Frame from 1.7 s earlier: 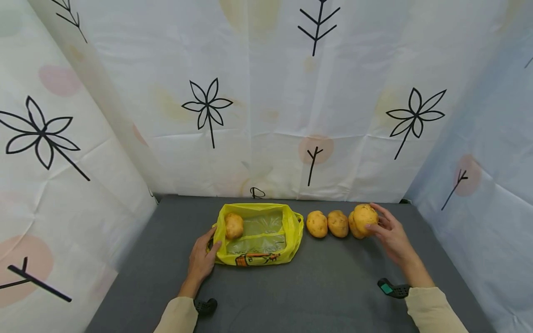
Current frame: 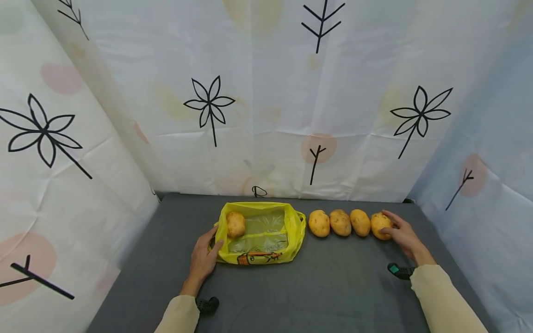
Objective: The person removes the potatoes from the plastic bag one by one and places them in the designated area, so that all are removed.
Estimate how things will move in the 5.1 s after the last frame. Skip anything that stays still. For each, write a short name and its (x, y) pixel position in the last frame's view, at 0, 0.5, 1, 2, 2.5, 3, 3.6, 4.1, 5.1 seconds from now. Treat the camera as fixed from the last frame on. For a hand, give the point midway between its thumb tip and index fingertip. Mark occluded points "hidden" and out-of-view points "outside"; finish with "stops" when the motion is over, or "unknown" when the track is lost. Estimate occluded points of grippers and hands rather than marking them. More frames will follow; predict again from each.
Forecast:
right hand: (382, 221) (381, 220) (384, 221) (387, 219) (381, 213) (366, 210) (342, 212) (321, 215) (276, 215)

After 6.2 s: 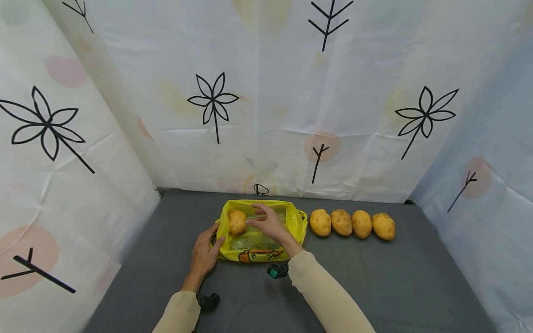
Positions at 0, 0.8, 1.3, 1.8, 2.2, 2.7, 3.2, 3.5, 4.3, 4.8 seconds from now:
yellow potato: (237, 222) (237, 222) (237, 221) (238, 223) (240, 225) (248, 219) (258, 219) (264, 220) (287, 221) (305, 221)
right hand: (247, 214) (238, 216) (234, 217) (233, 220) (234, 221) (243, 217) (254, 218) (261, 219) (286, 220) (304, 221)

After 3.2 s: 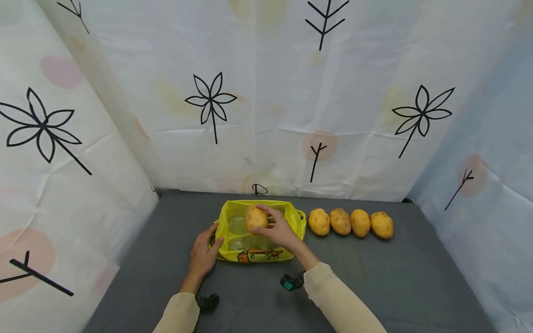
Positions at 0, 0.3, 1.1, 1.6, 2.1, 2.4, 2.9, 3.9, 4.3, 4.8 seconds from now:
yellow potato: (257, 219) (263, 220) (286, 220) (304, 221) (323, 218) (334, 218) (354, 217) (395, 215) (403, 218) (408, 226)
right hand: (252, 218) (260, 219) (284, 220) (302, 220) (323, 218) (336, 217) (358, 215) (398, 211) (407, 214) (413, 222)

